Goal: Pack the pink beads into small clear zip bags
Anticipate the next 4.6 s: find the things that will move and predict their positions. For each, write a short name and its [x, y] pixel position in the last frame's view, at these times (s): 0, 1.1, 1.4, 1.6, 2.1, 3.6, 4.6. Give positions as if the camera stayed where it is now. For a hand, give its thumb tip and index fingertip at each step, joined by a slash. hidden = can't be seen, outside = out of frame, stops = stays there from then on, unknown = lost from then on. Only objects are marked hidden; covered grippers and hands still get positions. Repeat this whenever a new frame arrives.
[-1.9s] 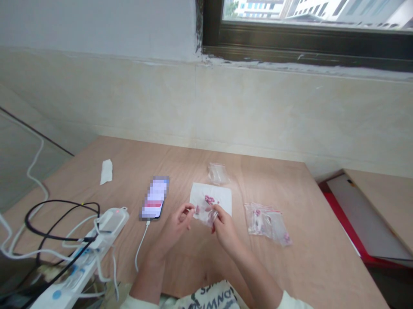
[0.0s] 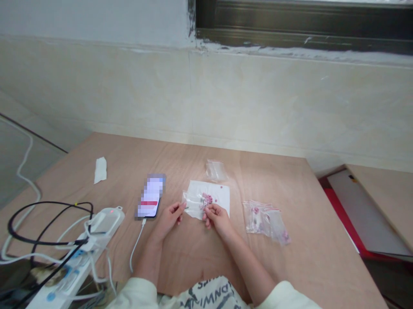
small clear zip bag: [194, 204] [195, 204] [192, 206] [190, 209] [205, 219] [211, 224] [218, 170]
left hand: [186, 204]/[182, 214] [195, 204]/[193, 211] [193, 211]/[191, 214] [191, 221]/[192, 215] [201, 205]/[201, 210] [205, 208]/[202, 214] [188, 199]/[192, 201]
right hand: [205, 208]/[206, 211] [205, 209]/[205, 207] [205, 210]/[206, 206] [207, 209]/[208, 209] [215, 204]/[215, 205] [213, 207]/[214, 211] [229, 166]/[232, 167]

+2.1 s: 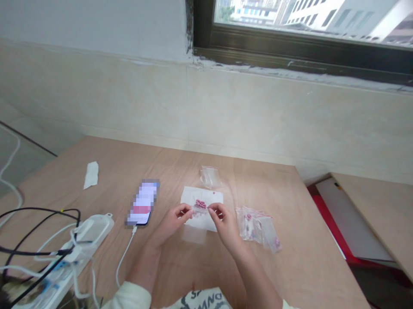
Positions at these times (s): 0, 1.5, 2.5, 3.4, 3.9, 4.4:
small clear zip bag: [197, 226] [204, 230] [212, 176] hidden hidden hidden
small clear zip bag: hidden hidden hidden [270, 232] [281, 222] [204, 235]
left hand: [194, 211]/[194, 216] [198, 214]/[195, 221] [182, 205]/[185, 207] [181, 216]/[184, 213] [188, 216]/[193, 214] [198, 238]/[202, 238]
right hand: [209, 210]/[208, 212] [206, 213]/[207, 218] [223, 173]/[226, 173] [279, 230]/[277, 231] [283, 225]/[276, 220] [212, 229]/[204, 231]

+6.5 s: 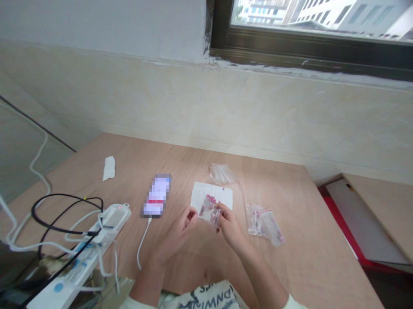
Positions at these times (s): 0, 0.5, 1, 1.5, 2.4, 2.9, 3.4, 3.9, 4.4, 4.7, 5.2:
small clear zip bag: [209, 211] [198, 206] [195, 206] [198, 203] [205, 202] [204, 202] [207, 205] [215, 218] [214, 219] [213, 216] [214, 211]
left hand: [198, 218]/[200, 219] [190, 204]/[189, 209] [186, 204]/[186, 210] [191, 200]/[188, 204] [200, 194]/[198, 198] [200, 192]/[198, 197] [200, 203]/[200, 208] [209, 203]/[208, 208] stops
right hand: [215, 216]/[210, 210] [209, 205]/[210, 207] [205, 209]/[206, 214] [208, 207]/[207, 212] [210, 206]/[210, 211] [211, 206]/[210, 210] [217, 205]/[216, 207] [224, 205]/[221, 199] [223, 208]/[225, 212] stops

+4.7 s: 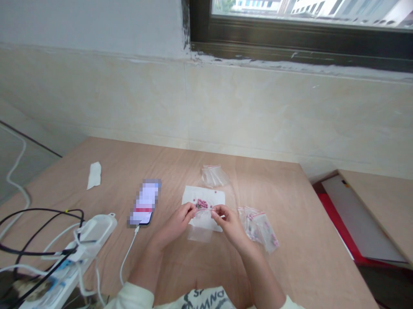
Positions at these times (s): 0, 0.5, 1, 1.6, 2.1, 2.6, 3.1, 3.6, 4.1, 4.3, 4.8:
small clear zip bag: [201, 225] [203, 220] [201, 228] [201, 226] [205, 223] [220, 181] hidden hidden hidden hidden hidden
small clear zip bag: hidden hidden hidden hidden hidden hidden hidden [263, 233] [209, 228] [198, 227] [201, 227]
left hand: [197, 210]/[196, 217] [196, 213]/[195, 218] [199, 215]/[197, 223] [205, 216]/[201, 224] [201, 214]/[197, 220] [188, 204]/[192, 206] [182, 204]/[186, 208] [188, 208]/[191, 211] [205, 228]/[207, 232] [201, 225]/[197, 231] [202, 223]/[199, 231]
right hand: [212, 212]/[213, 215] [210, 215]/[212, 218] [210, 215]/[210, 218] [206, 217]/[207, 220] [212, 212]/[213, 216] [225, 183]/[224, 188] [252, 209]/[260, 205] [272, 232]/[267, 226] [212, 223]/[210, 223] [211, 219]/[215, 217] [203, 218]/[207, 227]

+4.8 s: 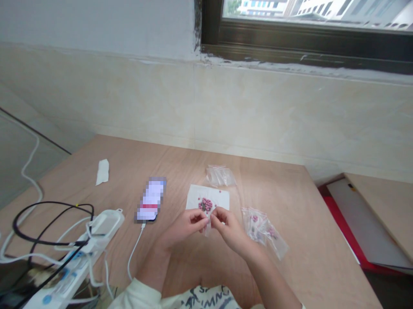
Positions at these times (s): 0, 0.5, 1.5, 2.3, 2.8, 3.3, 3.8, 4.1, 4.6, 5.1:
small clear zip bag: [208, 224] [210, 213] [194, 211] [195, 208] [196, 207] [190, 205] [191, 206] [199, 205] [211, 229] [209, 217]
pink bead: hidden hidden hidden [238, 215] [238, 215] [241, 218] [221, 202] hidden hidden hidden
left hand: [208, 220]/[206, 228] [208, 216]/[204, 223] [184, 211]/[184, 214] [191, 201]/[189, 209] [194, 201]/[193, 206] [184, 201]/[186, 200] [185, 204]/[186, 205] [193, 204]/[190, 204] [205, 206]/[204, 210] [204, 209]/[202, 215]
right hand: [210, 216]/[213, 224] [210, 215]/[209, 217] [203, 212]/[206, 216] [204, 213]/[207, 216] [205, 211]/[207, 213] [243, 220]/[240, 218] [221, 205]/[220, 205] [217, 197]/[213, 203] [217, 209]/[217, 212] [216, 208]/[216, 211]

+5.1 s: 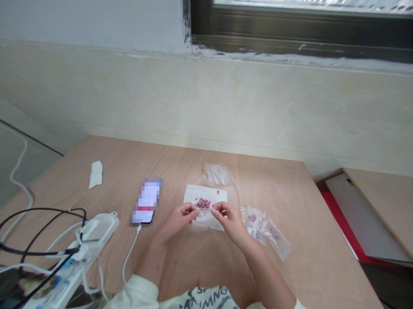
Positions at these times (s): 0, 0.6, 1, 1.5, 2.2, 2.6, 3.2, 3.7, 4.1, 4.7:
small clear zip bag: [205, 219] [204, 219] [205, 223] [204, 218] [206, 218] [206, 219] [206, 224] [211, 220] [210, 219] [219, 188]
left hand: [200, 211]/[198, 217] [202, 213]/[199, 219] [206, 214]/[205, 221] [201, 212]/[199, 216] [203, 213]/[202, 217] [205, 212]/[202, 219] [207, 214]/[206, 222] [208, 214]/[205, 221] [205, 213]/[203, 220] [195, 203]/[198, 203]
right hand: [212, 209]/[213, 212] [211, 211]/[212, 215] [211, 211]/[212, 215] [210, 211]/[210, 214] [213, 210]/[215, 212] [211, 212]/[212, 214] [212, 214]/[212, 216] [217, 210]/[216, 217] [218, 209]/[215, 217] [223, 196]/[223, 202]

